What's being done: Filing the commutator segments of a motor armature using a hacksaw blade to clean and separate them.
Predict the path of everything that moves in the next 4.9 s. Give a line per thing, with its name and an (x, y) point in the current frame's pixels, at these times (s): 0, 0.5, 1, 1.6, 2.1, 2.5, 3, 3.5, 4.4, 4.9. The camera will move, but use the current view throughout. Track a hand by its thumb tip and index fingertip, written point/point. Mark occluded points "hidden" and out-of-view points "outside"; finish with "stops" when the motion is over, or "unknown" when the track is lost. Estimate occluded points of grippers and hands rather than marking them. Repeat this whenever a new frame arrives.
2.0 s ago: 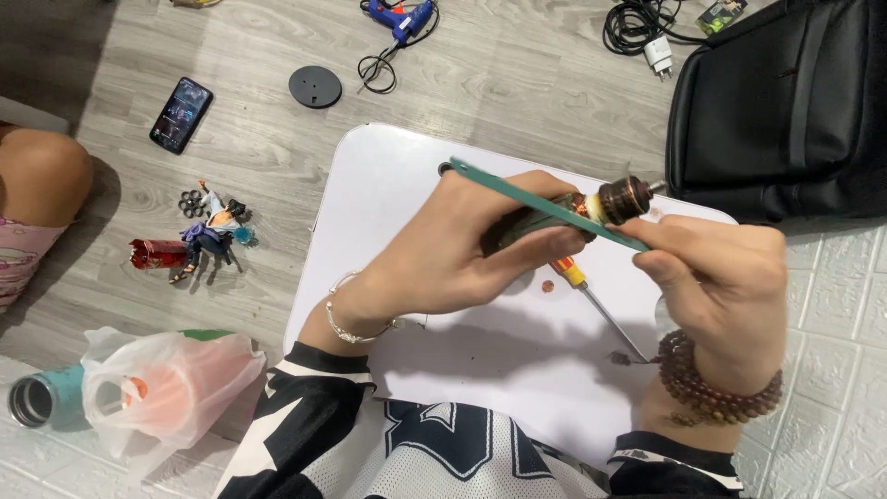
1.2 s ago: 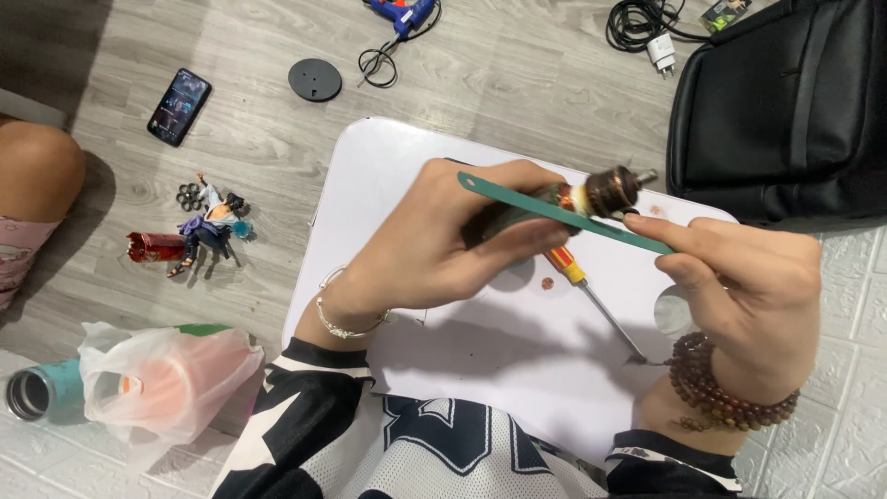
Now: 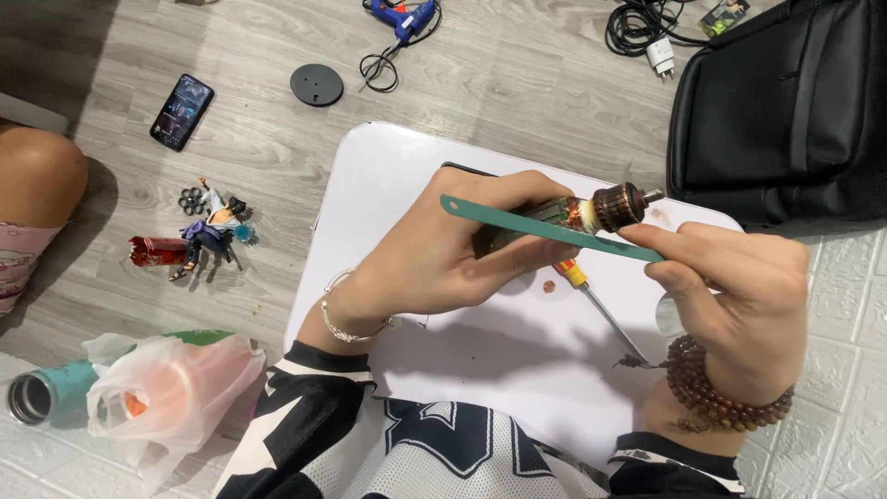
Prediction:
motor armature with copper windings: (557, 215) (559, 217) (554, 216) (560, 212) (555, 192) (551, 188) (548, 194) (562, 208) (557, 195) (571, 192)
green hacksaw blade: (554, 231) (555, 234) (570, 230) (559, 223) (551, 194) (556, 204) (561, 208) (574, 214) (571, 205) (566, 165)
left hand: (557, 256)/(580, 219) (559, 259)/(580, 225) (567, 258)/(578, 229) (559, 242)/(575, 214) (544, 203)/(577, 180) (532, 201)/(567, 172) (533, 204)/(566, 179) (547, 206)/(580, 195) (539, 199)/(572, 182) (558, 188)/(578, 193)
right hand: (634, 266)/(631, 229) (635, 266)/(635, 231) (646, 262)/(642, 228) (631, 264)/(624, 231) (614, 251)/(610, 218) (625, 251)/(619, 218) (640, 255)/(626, 224) (617, 255)/(609, 230) (651, 246)/(645, 224) (633, 223)/(616, 209)

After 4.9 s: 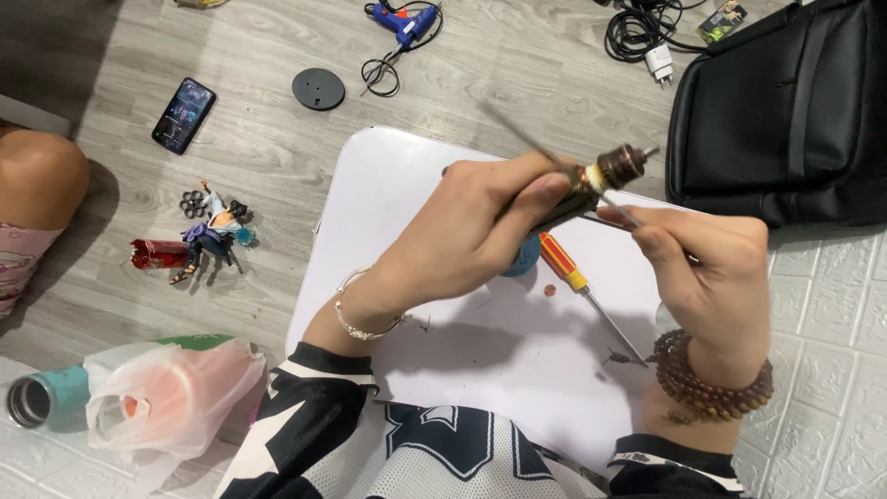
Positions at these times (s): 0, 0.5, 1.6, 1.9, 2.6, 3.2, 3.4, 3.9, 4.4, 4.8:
motor armature with copper windings: (571, 191) (561, 169) (564, 188) (562, 183) (533, 162) (529, 162) (512, 156) (542, 183) stops
green hacksaw blade: (565, 166) (568, 141) (551, 160) (547, 161) (550, 162) (552, 163) (551, 167) (538, 167) (545, 176) (554, 180)
left hand: (559, 188)/(578, 193) (545, 164)/(572, 169) (548, 184)/(569, 190) (543, 180)/(571, 185) (550, 200)/(554, 140) (547, 199)/(551, 145) (530, 195)/(538, 141) (562, 216)/(575, 166) stops
right hand: (632, 224)/(615, 210) (633, 206)/(630, 179) (638, 223)/(636, 210) (639, 221)/(637, 205) (639, 218)/(636, 198) (642, 214)/(638, 190) (645, 215)/(638, 196) (633, 225)/(621, 197) (643, 225)/(637, 200) (646, 226)/(642, 204)

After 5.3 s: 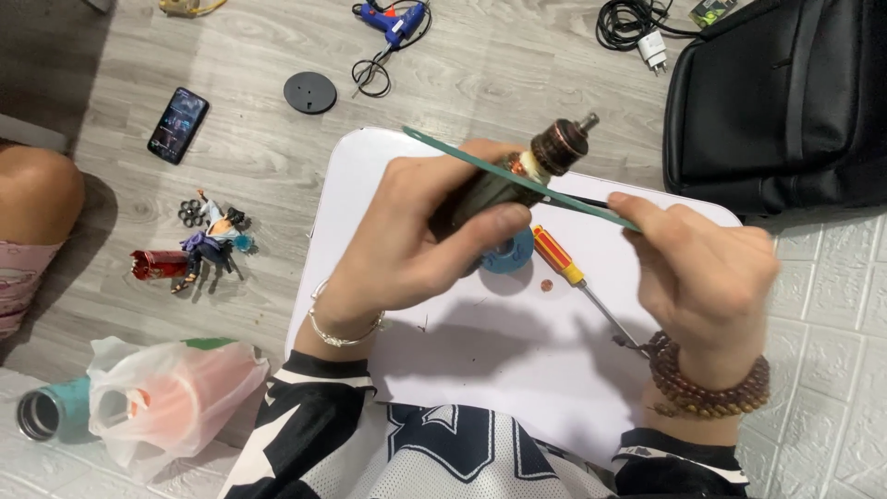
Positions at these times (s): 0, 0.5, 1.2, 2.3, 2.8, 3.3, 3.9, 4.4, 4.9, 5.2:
motor armature with copper windings: (510, 183) (535, 199) (528, 203) (533, 200) (536, 210) (528, 197) (537, 222) (537, 220) (538, 233) (537, 230)
green hacksaw blade: (524, 180) (526, 189) (521, 196) (536, 180) (538, 194) (675, 173) (597, 206) (552, 211) (628, 181) (628, 189)
left hand: (518, 220)/(541, 160) (547, 240)/(566, 188) (540, 243)/(555, 185) (547, 242)/(559, 196) (544, 252)/(553, 198) (546, 232)/(549, 191) (542, 265)/(563, 212) (544, 265)/(558, 207) (542, 279)/(560, 232) (543, 274)/(561, 228)
right hand: (626, 218)/(618, 197) (621, 218)/(613, 198) (616, 225)/(608, 204) (623, 223)/(618, 199) (636, 223)/(628, 202) (681, 229)/(686, 210) (644, 258)/(655, 226) (630, 256)/(633, 227) (669, 245)/(682, 222) (669, 247)/(679, 223)

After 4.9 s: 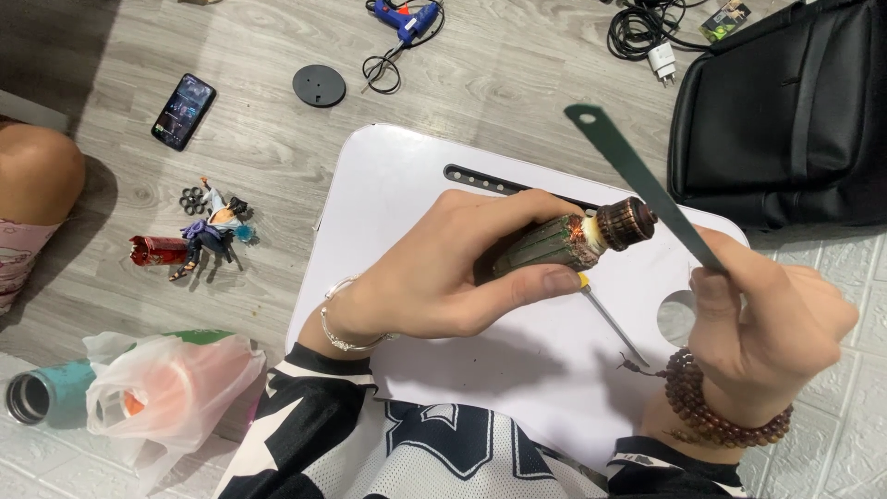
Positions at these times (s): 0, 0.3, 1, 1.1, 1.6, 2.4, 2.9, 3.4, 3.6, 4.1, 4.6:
motor armature with copper windings: (565, 241) (565, 238) (534, 199) (535, 192) (548, 209) (555, 217) (571, 221) (554, 210) (535, 201) (527, 200) (552, 221)
green hacksaw blade: (649, 190) (648, 198) (559, 207) (556, 196) (557, 207) (538, 198) (551, 201) (546, 199) (547, 199) (545, 203) (540, 205)
left hand: (569, 288)/(587, 241) (570, 284)/(589, 237) (545, 243)/(562, 178) (550, 234)/(564, 176) (549, 253)/(572, 201) (564, 258)/(585, 208) (580, 259)/(593, 210) (568, 245)/(584, 203) (544, 236)/(566, 187) (534, 241)/(557, 187) (562, 259)/(580, 221)
right hand: (688, 257)/(701, 234) (688, 259)/(698, 235) (658, 266)/(651, 228) (649, 246)/(647, 219) (639, 256)/(634, 230) (627, 264)/(623, 231) (640, 253)/(637, 226) (639, 253)/(634, 221) (638, 249)/(634, 224) (638, 246)/(636, 221) (624, 253)/(618, 228)

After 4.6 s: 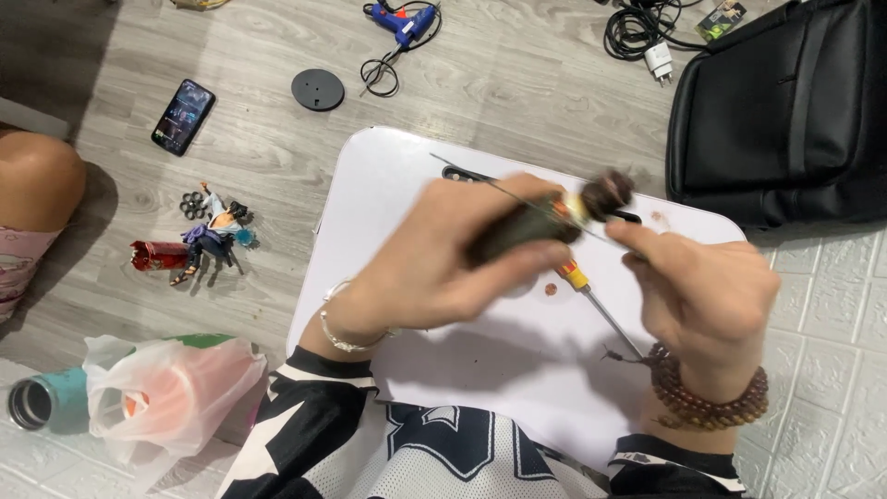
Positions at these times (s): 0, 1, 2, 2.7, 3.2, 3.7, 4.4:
motor armature with copper windings: (549, 220) (569, 225) (535, 205) (547, 214) (563, 222) (563, 224) (568, 216)
left hand: (559, 258)/(576, 220) (576, 266)/(597, 217) (545, 244)/(566, 196) (555, 254)/(569, 207) (566, 257)/(580, 225) (573, 260)/(584, 236) (581, 254)/(586, 226)

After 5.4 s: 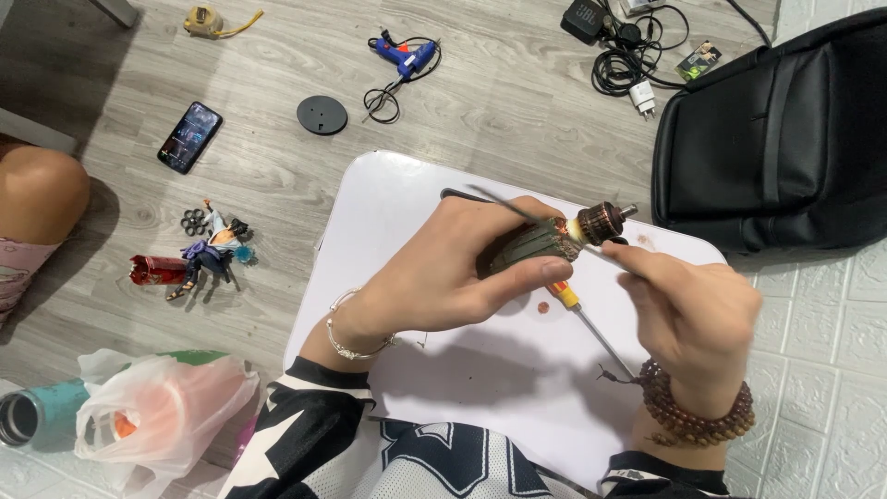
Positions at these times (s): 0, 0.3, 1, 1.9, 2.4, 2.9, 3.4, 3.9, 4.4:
motor armature with copper windings: (552, 237) (550, 238) (562, 243) (538, 221) (530, 226) (550, 240) (535, 235) (556, 247) (564, 254)
green hacksaw blade: (552, 229) (555, 231) (527, 216) (545, 223) (533, 231) (544, 245) (544, 242) (543, 248) (539, 252)
left hand: (560, 272)/(566, 240) (559, 274)/(566, 242) (572, 281)/(580, 246) (550, 259)/(563, 215) (545, 262)/(559, 216) (557, 280)/(571, 233) (546, 275)/(564, 221) (567, 288)/(579, 238) (575, 297)/(588, 248)

